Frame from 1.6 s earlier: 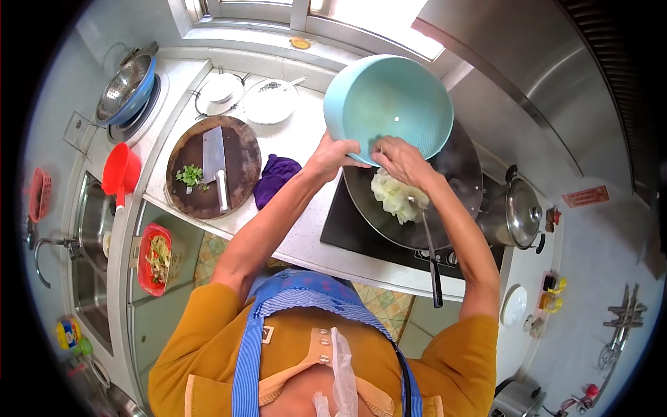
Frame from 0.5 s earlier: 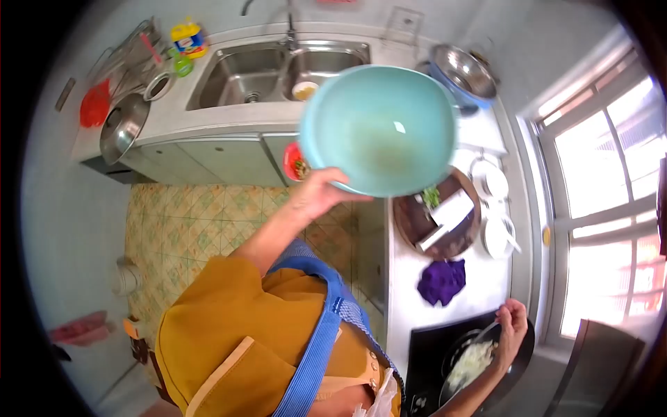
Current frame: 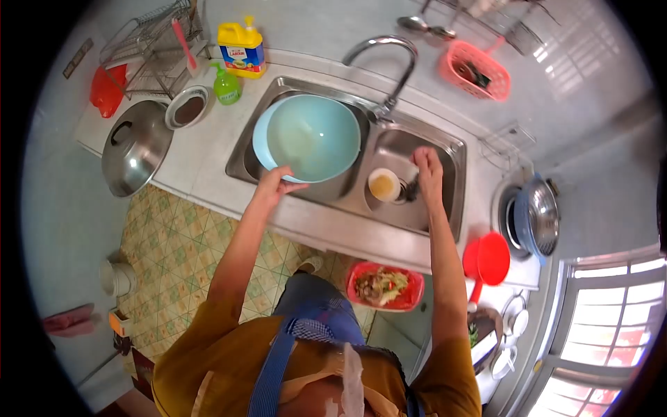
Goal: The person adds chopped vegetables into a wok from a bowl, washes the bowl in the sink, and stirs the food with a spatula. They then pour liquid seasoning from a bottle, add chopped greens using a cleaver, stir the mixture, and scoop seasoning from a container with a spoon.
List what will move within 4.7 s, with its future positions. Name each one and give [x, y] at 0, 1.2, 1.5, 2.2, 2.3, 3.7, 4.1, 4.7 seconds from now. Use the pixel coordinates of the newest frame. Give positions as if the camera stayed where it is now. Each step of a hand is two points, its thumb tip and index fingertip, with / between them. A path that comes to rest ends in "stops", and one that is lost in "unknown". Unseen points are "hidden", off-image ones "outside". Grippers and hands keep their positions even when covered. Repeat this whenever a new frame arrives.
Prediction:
teal plastic bowl: [307, 139] [288, 103] [273, 87] [293, 98] [306, 108] [391, 148] [489, 194] [550, 232]
left hand: [292, 172]/[296, 163] [269, 130]/[257, 108] [252, 112]/[235, 88] [276, 126]/[272, 117] [287, 132]/[289, 127] [343, 163]/[336, 139] [447, 209]/[446, 190] [542, 206]/[529, 214]
right hand: [422, 154]/[418, 159] [344, 99]/[339, 99] [321, 91]/[318, 89] [336, 113]/[332, 113] [338, 100]/[334, 99] [426, 362]/[437, 350] [443, 390]/[455, 390] [455, 398]/[454, 397]

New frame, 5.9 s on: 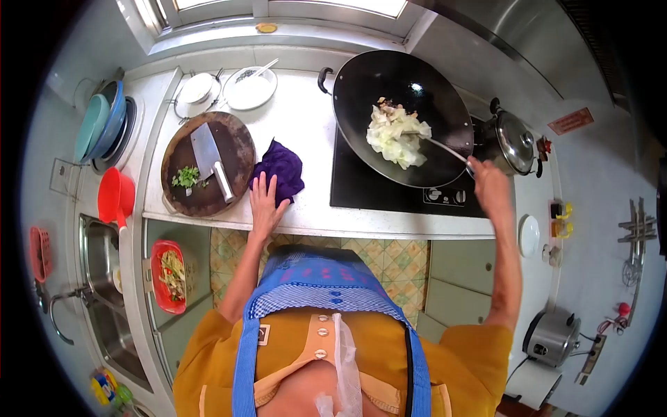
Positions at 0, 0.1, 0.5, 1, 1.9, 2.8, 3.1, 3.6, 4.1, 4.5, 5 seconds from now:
metal spatula with black handle: [448, 150] [447, 139] [444, 138] [434, 157] [442, 124] [468, 142] [431, 147] [414, 150] [408, 149] [405, 134] [422, 119]
chopped pale vegetables: [397, 136] [397, 136] [393, 136] [384, 130] [394, 107] [386, 122] [386, 123] [382, 119] [393, 112] [403, 116] [396, 124]
right hand: [481, 174]/[472, 160] [489, 162]/[481, 148] [476, 154]/[469, 144] [476, 163]/[468, 155] [468, 147]/[467, 138] [506, 151]/[500, 140] [458, 164]/[455, 165] [448, 197]/[438, 174] [424, 201]/[422, 173] [420, 181]/[419, 154] [428, 162]/[429, 138]

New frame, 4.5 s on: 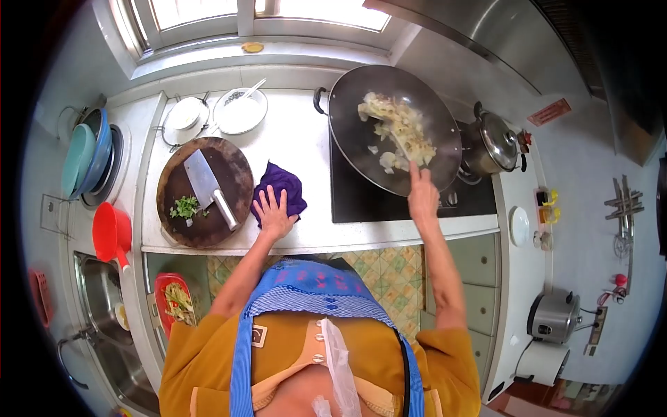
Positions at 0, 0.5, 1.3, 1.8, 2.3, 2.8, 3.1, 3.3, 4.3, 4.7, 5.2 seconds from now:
metal spatula with black handle: [401, 148] [416, 132] [411, 136] [441, 164] [454, 166] [437, 141] [460, 137] [427, 96] [431, 152] [409, 149] [433, 185]
chopped pale vegetables: [397, 130] [391, 138] [392, 129] [391, 141] [382, 140] [377, 136] [379, 134] [379, 133] [386, 121] [397, 124] [401, 130]
right hand: [420, 191]/[417, 167] [426, 173]/[425, 150] [426, 178]/[425, 154] [454, 197]/[452, 177] [488, 181]/[481, 174] [465, 162]/[463, 150] [485, 148]/[482, 143] [459, 111]/[454, 102] [471, 164]/[461, 163] [419, 164]/[412, 155] [468, 196]/[461, 189]

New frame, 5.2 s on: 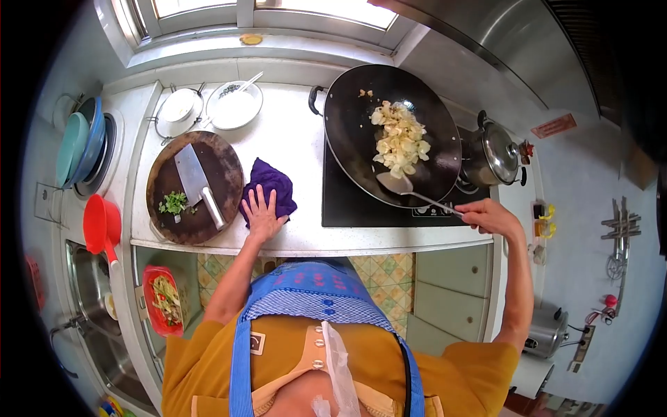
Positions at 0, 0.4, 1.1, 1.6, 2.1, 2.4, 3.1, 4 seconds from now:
metal spatula with black handle: [427, 199] [428, 157] [444, 165] [423, 150] [400, 174] [395, 184] [406, 184] [405, 178]
chopped pale vegetables: [399, 138] [393, 127] [387, 132] [377, 133] [378, 138] [390, 132] [388, 137] [385, 137]
right hand: [464, 214]/[457, 205] [443, 185]/[447, 173] [466, 185]/[467, 185] [451, 185]/[449, 168] [423, 222]/[419, 197] [415, 238]/[411, 207] [425, 233]/[421, 206] [426, 222]/[423, 196]

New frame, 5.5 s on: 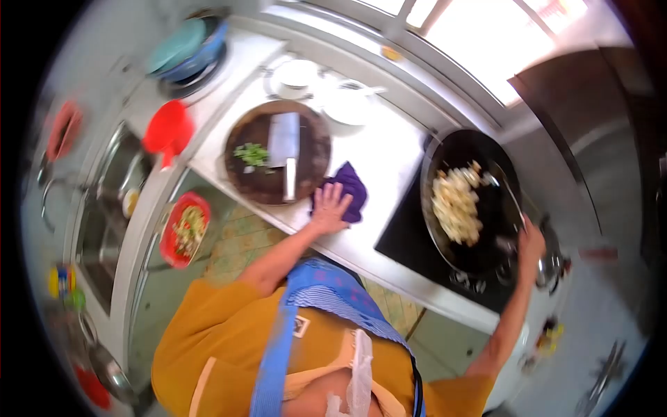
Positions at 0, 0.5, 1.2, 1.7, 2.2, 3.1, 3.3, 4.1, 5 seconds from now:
metal spatula with black handle: [511, 195] [516, 275] [499, 250] [467, 226] [501, 236] [474, 197] [483, 236] [480, 225] [448, 238]
chopped pale vegetables: [456, 203] [454, 208] [452, 187] [457, 179] [455, 197] [453, 198] [455, 200] [457, 185] [459, 202]
right hand: [523, 232]/[523, 217] [543, 284]/[542, 290] [519, 285]/[522, 273] [475, 251]/[473, 251] [515, 278]/[521, 263] [509, 242]/[504, 223] [512, 282]/[510, 263] [484, 259]/[490, 248] [443, 292]/[456, 266]

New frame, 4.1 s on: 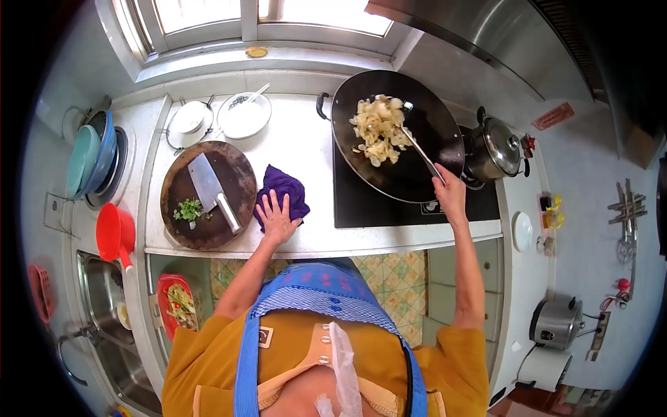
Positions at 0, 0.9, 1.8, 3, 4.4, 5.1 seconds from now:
metal spatula with black handle: [420, 151] [396, 177] [423, 207] [421, 168] [455, 194] [455, 194]
chopped pale vegetables: [380, 129] [389, 142] [390, 147] [390, 144] [395, 141] [395, 141]
white plate: [522, 231] [522, 231] [522, 231] [522, 231] [520, 232] [506, 238]
right hand: [435, 179]/[435, 166] [413, 231]/[409, 201] [458, 264]/[448, 234] [434, 221]/[430, 192] [530, 245]/[529, 247] [552, 205]/[550, 201]

